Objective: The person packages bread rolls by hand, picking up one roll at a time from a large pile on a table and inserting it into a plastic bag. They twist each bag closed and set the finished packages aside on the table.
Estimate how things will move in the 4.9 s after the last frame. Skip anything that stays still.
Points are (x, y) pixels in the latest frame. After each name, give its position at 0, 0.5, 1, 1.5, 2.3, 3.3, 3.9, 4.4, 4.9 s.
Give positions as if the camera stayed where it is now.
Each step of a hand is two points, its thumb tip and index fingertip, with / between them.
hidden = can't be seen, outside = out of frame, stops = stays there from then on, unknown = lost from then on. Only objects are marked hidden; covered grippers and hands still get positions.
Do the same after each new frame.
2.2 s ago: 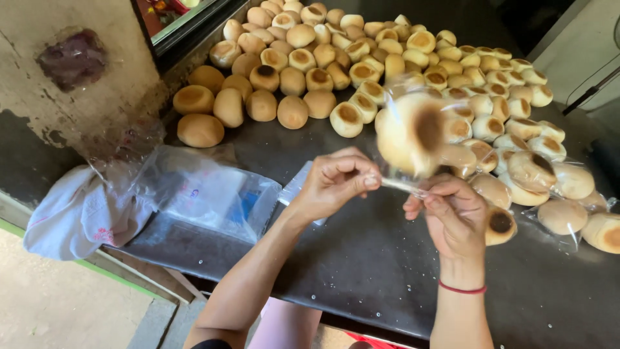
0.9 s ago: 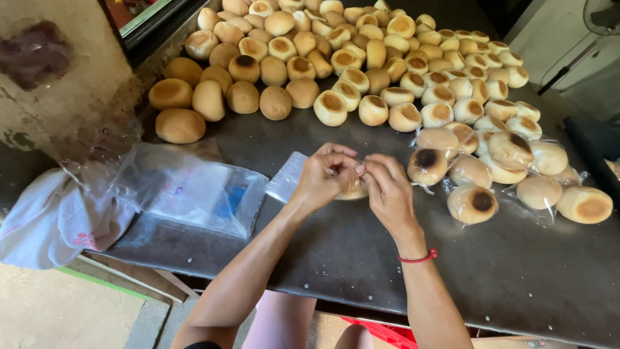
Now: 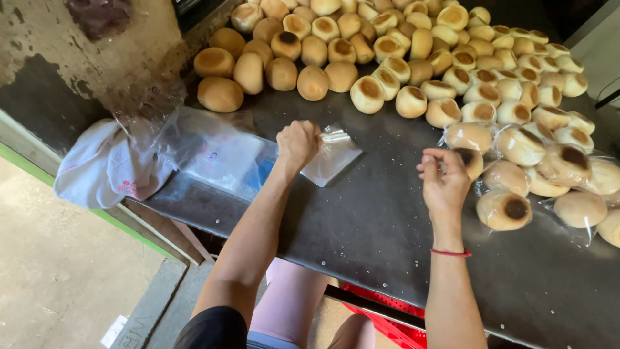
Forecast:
bread roll: (367, 94) (367, 94) (367, 94) (367, 94) (367, 94) (367, 94) (367, 94) (365, 89) (394, 107)
bunch of clear plastic bags: (331, 150) (349, 170) (410, 153) (379, 204) (359, 194) (362, 187) (357, 203) (301, 102) (330, 153)
clear plastic bag: hidden hidden hidden hidden hidden (378, 154) (369, 170) (317, 103) (342, 141)
left hand: (317, 137)/(318, 134) (364, 166)/(370, 158) (377, 155)/(383, 145) (387, 193)/(395, 130) (356, 152)/(368, 153) (371, 136)/(368, 128) (364, 128)/(363, 122) (351, 127)/(364, 99) (355, 135)/(347, 110)
right hand: (427, 156)/(426, 153) (363, 187)/(383, 145) (441, 152)/(444, 148) (388, 167)/(394, 168) (358, 158)/(360, 168) (400, 144)/(391, 153) (388, 143)/(388, 146) (360, 106)/(364, 79) (408, 113)/(413, 94)

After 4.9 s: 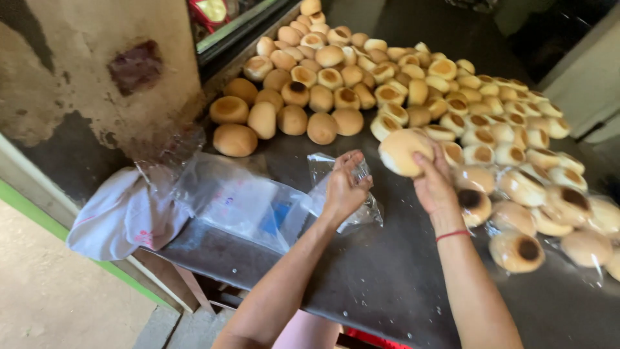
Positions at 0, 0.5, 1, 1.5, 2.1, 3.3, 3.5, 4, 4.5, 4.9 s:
bread roll: (405, 152) (404, 201) (418, 206) (407, 212) (408, 227) (408, 228) (409, 222) (444, 194) (506, 220) (506, 220)
bunch of clear plastic bags: (349, 199) (371, 240) (369, 244) (378, 245) (328, 195) (375, 236) (378, 244) (378, 238) (386, 223) (382, 236)
clear plastic bag: (356, 184) (380, 230) (390, 224) (401, 216) (416, 217) (408, 225) (409, 224) (441, 195) (506, 220) (506, 220)
clear plastic bag: hidden hidden hidden hidden hidden hidden hidden hidden (400, 208) (398, 221)
left hand: (368, 179)/(360, 155) (380, 203)/(393, 176) (392, 214)/(412, 179) (404, 225)/(423, 210) (412, 182)/(410, 176) (417, 200)/(418, 195) (414, 200)/(412, 196) (389, 195)/(388, 163) (398, 180)/(399, 178) (401, 183)/(402, 190)
right hand: (417, 156)/(419, 139) (390, 212)/(406, 181) (400, 217)/(415, 184) (404, 218)/(409, 199) (447, 202)/(446, 200) (415, 209)/(414, 200) (416, 206)/(421, 196) (485, 192)/(483, 192) (430, 198)/(424, 199) (411, 194)/(412, 194)

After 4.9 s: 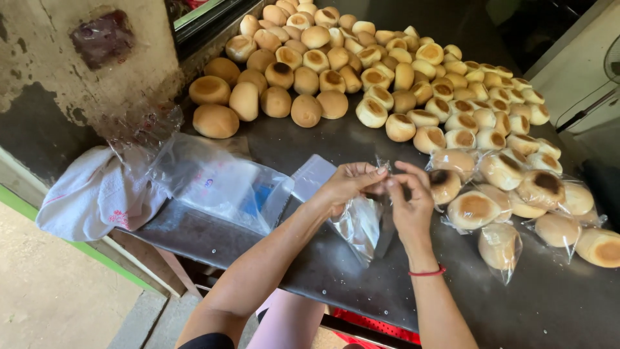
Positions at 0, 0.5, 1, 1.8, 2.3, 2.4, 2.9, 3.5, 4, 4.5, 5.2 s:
bread roll: (400, 127) (401, 130) (397, 123) (389, 128) (392, 153) (389, 160) (390, 182) (383, 235) (389, 189) (391, 233) (379, 192)
bunch of clear plastic bags: (360, 223) (352, 200) (351, 189) (356, 198) (349, 205) (353, 212) (348, 221) (324, 192) (341, 207) (341, 244) (356, 234)
clear plastic bag: (376, 208) (348, 167) (349, 152) (353, 168) (354, 185) (358, 196) (364, 205) (389, 214) (393, 187) (391, 226) (381, 190)
left hand: (381, 171)/(381, 179) (354, 163)/(371, 153) (359, 150)/(360, 132) (366, 165)/(369, 147) (370, 173)/(365, 142) (377, 177)/(377, 142) (366, 190)/(383, 158) (380, 184)/(385, 168) (377, 173)/(371, 174) (395, 201)/(390, 195) (388, 177)/(391, 175)
right hand: (390, 182)/(390, 183) (391, 141)/(409, 111) (405, 128)/(418, 121) (377, 135)/(400, 116) (403, 167)/(409, 134) (401, 170)/(405, 142) (376, 201)/(389, 161) (427, 194)/(421, 198) (412, 193)/(411, 190) (399, 187)/(393, 185) (393, 188)/(397, 175)

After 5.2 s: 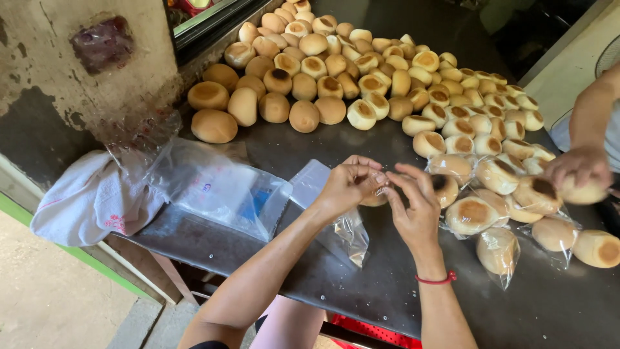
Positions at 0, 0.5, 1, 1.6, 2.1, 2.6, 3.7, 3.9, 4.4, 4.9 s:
bread roll: (373, 193) (375, 199) (371, 195) (388, 176) (455, 169) stops
bread roll: (428, 144) (428, 144) (428, 144) (428, 144) (428, 144) (428, 144) (428, 144) (428, 144) (428, 144) (417, 137)
bunch of clear plastic bags: (351, 236) (349, 238) (345, 233) (332, 218) (345, 203) (351, 198) (354, 214) (357, 213) (352, 184) (349, 159)
clear plastic bag: (375, 191) (376, 197) (375, 192) (389, 176) (455, 169) stops
clear plastic bag: hidden hidden hidden hidden hidden (358, 190) (375, 206) (373, 202) (359, 174) (361, 154)
left hand: (382, 179)/(384, 177) (379, 177)/(385, 180) (374, 178)/(374, 177) (353, 160)/(352, 149) (348, 161)/(352, 154) (364, 169)/(358, 169) (369, 179)/(373, 179) (370, 175)/(367, 182) (347, 140)/(346, 134) (367, 177)/(377, 163)
right hand: (387, 189)/(391, 176) (391, 186)/(393, 173) (400, 184)/(401, 183) (430, 179)/(428, 179) (362, 194)/(363, 192) (364, 187)/(358, 190) (399, 182)/(392, 196) (395, 177)/(409, 177) (384, 154)/(394, 148) (403, 146)/(423, 121)

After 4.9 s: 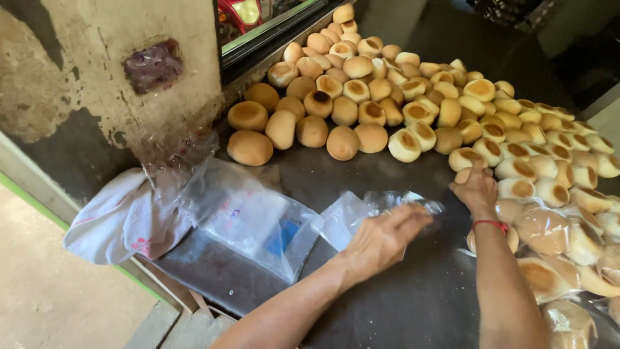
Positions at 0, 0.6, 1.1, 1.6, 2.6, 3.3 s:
bread roll: (469, 178) (439, 260) (435, 227) (425, 247) (411, 312) (419, 264)
bunch of clear plastic bags: (392, 208) (393, 256) (383, 274) (373, 283) (358, 265) (387, 307)
clear plastic bag: (407, 206) (404, 243) (397, 265) (388, 269) (411, 282) (417, 253)
left hand: (412, 233)/(427, 219) (393, 226)/(412, 212) (410, 244)/(418, 218) (395, 245)/(417, 210) (415, 241)/(417, 229) (420, 245)/(433, 244)
right hand: (450, 184)/(476, 159) (422, 265)/(423, 234) (442, 225)/(454, 203) (405, 256)/(427, 217) (451, 260)/(444, 261) (432, 261)/(432, 256)

